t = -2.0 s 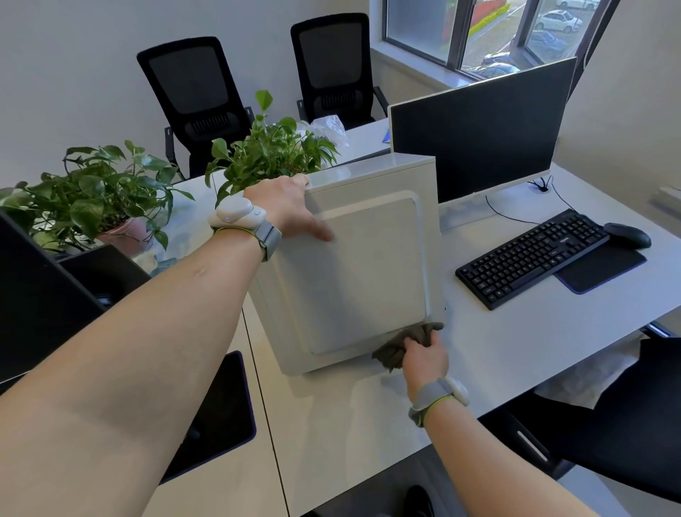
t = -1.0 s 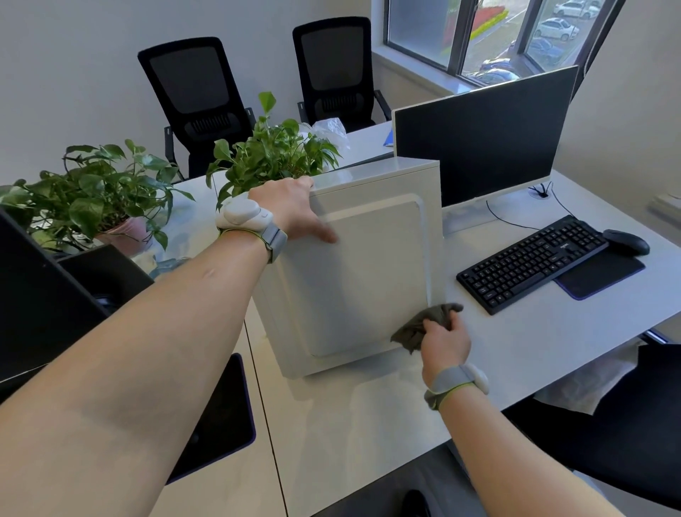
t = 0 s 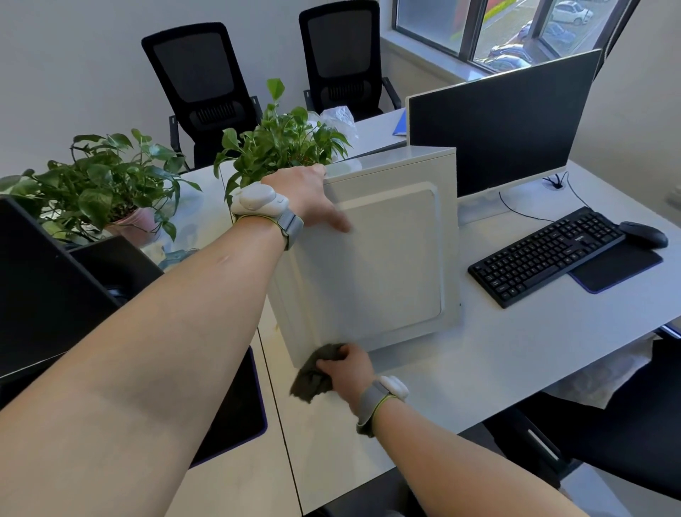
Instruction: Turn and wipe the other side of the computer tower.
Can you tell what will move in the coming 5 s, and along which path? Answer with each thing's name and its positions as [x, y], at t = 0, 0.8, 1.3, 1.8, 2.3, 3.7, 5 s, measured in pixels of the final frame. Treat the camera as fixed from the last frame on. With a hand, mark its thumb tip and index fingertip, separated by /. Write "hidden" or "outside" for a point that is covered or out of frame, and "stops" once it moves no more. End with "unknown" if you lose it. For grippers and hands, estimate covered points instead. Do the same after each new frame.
clean white computer tower: [369, 256] [367, 259] [370, 260] [374, 262] [374, 257] [359, 263] [383, 270]
dark gray cleaning cloth: [316, 370] [447, 325] [413, 298] [327, 357] [330, 358] [375, 239] [367, 318]
left hand: [356, 228]/[327, 190] [355, 227]/[327, 191] [354, 227]/[326, 190] [356, 235]/[324, 200] [357, 233]/[325, 194] [359, 261]/[326, 206] [343, 237]/[297, 244]
right hand: [315, 363]/[328, 358] [454, 321]/[457, 317] [417, 289]/[421, 288] [344, 385]/[332, 374] [345, 366]/[332, 358] [368, 224]/[385, 212] [345, 286]/[397, 295]

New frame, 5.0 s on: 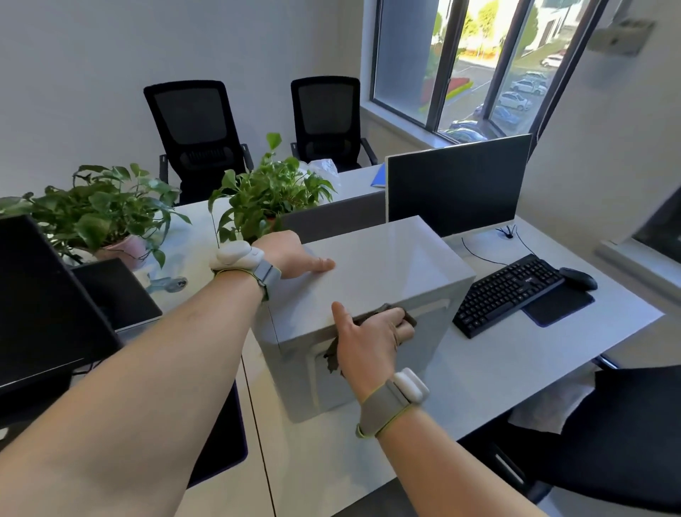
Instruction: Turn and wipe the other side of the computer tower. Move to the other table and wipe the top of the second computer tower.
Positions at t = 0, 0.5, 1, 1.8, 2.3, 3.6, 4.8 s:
clean white computer tower: [362, 304] [359, 308] [367, 299] [379, 271] stops
dark gray cleaning cloth: [356, 330] [429, 288] [364, 309] [200, 363] outside hidden hidden
left hand: [337, 262]/[296, 267] [331, 295]/[311, 305] [362, 307]/[347, 322] [153, 390]/[145, 400] outside unknown
right hand: [339, 301]/[382, 312] [400, 280]/[401, 266] [404, 255]/[406, 241] [154, 335]/[179, 344] outside unknown

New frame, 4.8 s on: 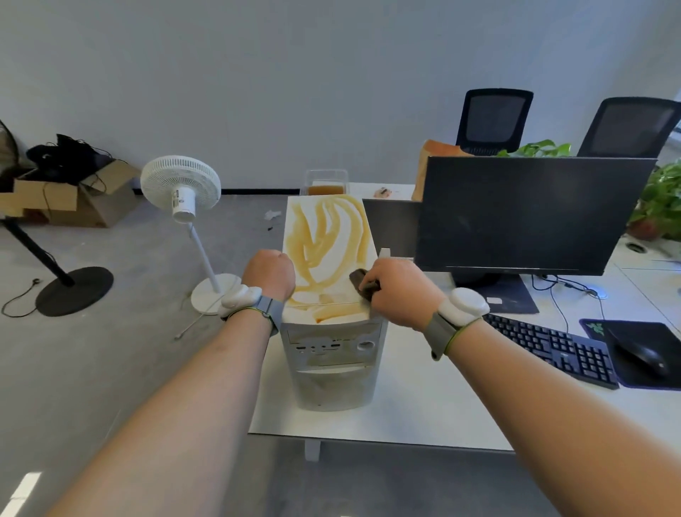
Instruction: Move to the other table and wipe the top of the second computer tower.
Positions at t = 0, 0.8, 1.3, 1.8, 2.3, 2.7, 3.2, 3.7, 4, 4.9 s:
dark gray cleaning cloth: [364, 284] [356, 284] [367, 281] [357, 295] [345, 310] [336, 303] [347, 302] [336, 300] [311, 303] [279, 291]
left hand: [270, 266]/[276, 274] [278, 276]/[284, 287] [287, 265]/[286, 278] [285, 260]/[284, 277] [287, 259]/[286, 274] [286, 259]/[286, 274] [285, 260]/[285, 275] [285, 258]/[285, 274] [285, 259]/[283, 271] [278, 269]/[283, 270]
right hand: [382, 290]/[361, 290] [352, 290]/[357, 295] [376, 289]/[365, 286] [369, 312]/[353, 296] [360, 317]/[345, 310] [342, 313]/[336, 313] [351, 324]/[347, 330] [340, 312]/[331, 309] [320, 313]/[309, 299] [287, 310]/[278, 308]

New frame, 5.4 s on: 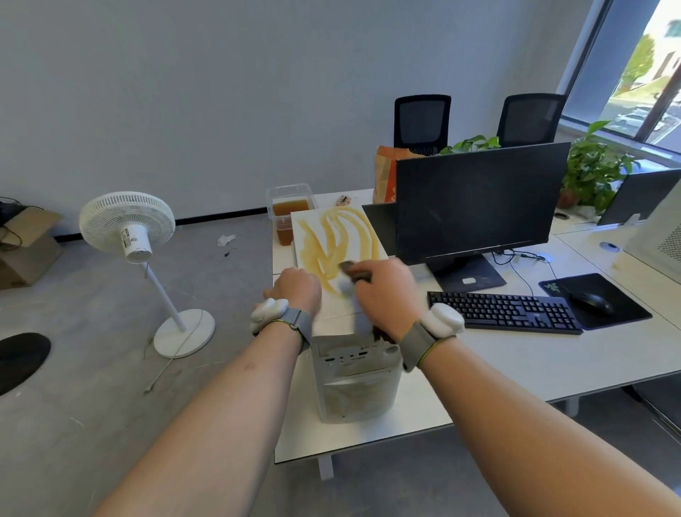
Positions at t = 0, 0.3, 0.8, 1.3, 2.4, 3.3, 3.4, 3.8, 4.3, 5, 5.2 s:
dark gray cleaning cloth: [356, 274] [364, 287] [356, 272] [352, 282] [373, 254] [374, 264] [365, 261] [360, 281] [326, 273] [311, 262] [315, 278]
left hand: [296, 279]/[299, 285] [296, 280]/[300, 289] [294, 281]/[303, 291] [297, 279]/[306, 293] [292, 283]/[303, 290] [291, 281]/[302, 290] [294, 280]/[304, 292] [295, 279]/[303, 290] [292, 278]/[303, 290] [288, 272]/[297, 282] [287, 265]/[297, 281]
right hand: [366, 282]/[345, 267] [378, 289]/[359, 289] [366, 290]/[354, 288] [362, 289]/[360, 295] [384, 266]/[374, 263] [387, 251]/[392, 245] [379, 248]/[385, 238] [366, 268]/[370, 270] [337, 281]/[318, 277] [323, 265]/[308, 259] [323, 279]/[306, 281]

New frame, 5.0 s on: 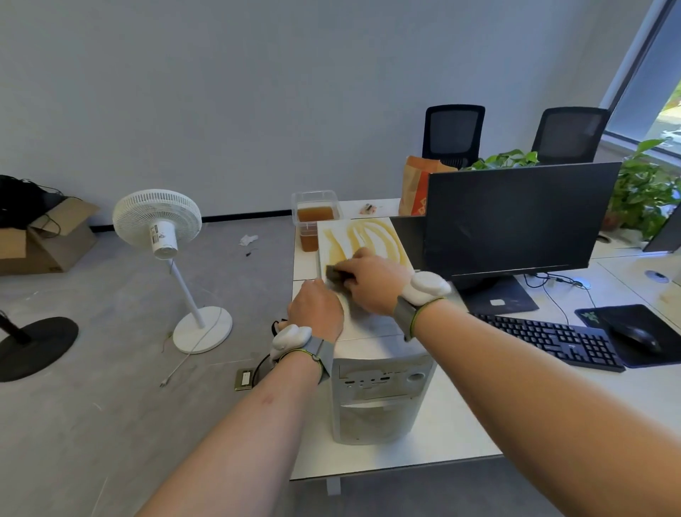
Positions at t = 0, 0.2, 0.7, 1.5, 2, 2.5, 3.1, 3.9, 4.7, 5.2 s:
dark gray cleaning cloth: [337, 276] [340, 293] [347, 298] [402, 295] [399, 261] [390, 287] [365, 276] [362, 284] [344, 273] [349, 273]
left hand: [313, 285]/[321, 295] [312, 277]/[321, 294] [314, 282]/[321, 297] [329, 278]/[315, 290] [329, 279]/[318, 292] [331, 279]/[321, 290] [332, 279]/[322, 290] [334, 279]/[327, 287] [318, 287]/[326, 295] [316, 286]/[325, 295]
right hand: [350, 281]/[334, 273] [349, 295]/[330, 296] [358, 298]/[338, 295] [413, 298]/[404, 296] [412, 270]/[402, 274] [398, 276]/[394, 279] [379, 281]/[371, 284] [372, 280]/[360, 286] [355, 278]/[338, 277] [357, 258]/[360, 249]

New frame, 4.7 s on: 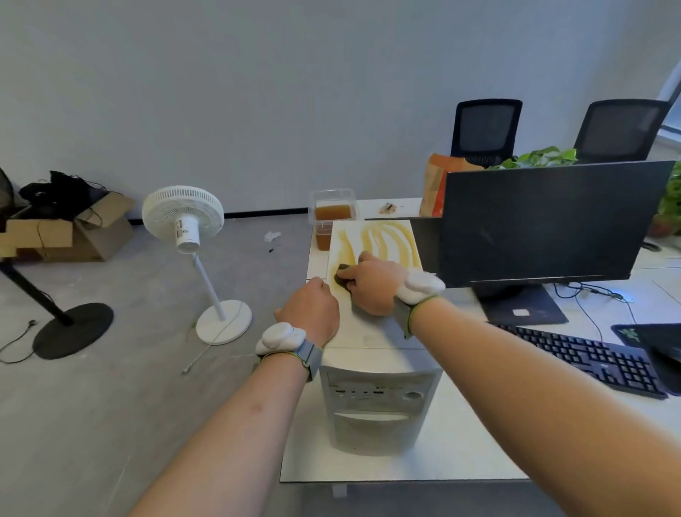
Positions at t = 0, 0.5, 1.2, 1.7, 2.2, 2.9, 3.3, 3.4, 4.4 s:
dark gray cleaning cloth: [344, 276] [349, 276] [333, 281] [381, 291] [370, 306] [385, 287] [385, 291] [354, 310] [341, 274]
left hand: [316, 290]/[324, 299] [313, 288]/[323, 299] [314, 289]/[325, 295] [313, 290]/[321, 303] [315, 286]/[321, 302] [318, 286]/[322, 299] [318, 287]/[323, 299] [315, 289]/[321, 301] [294, 285]/[310, 284]
right hand: [354, 282]/[338, 280] [358, 261]/[362, 251] [342, 280]/[336, 286] [397, 284]/[381, 292] [386, 302]/[367, 304] [401, 300]/[383, 291] [404, 301]/[388, 292] [375, 312]/[351, 303] [361, 289]/[347, 281]

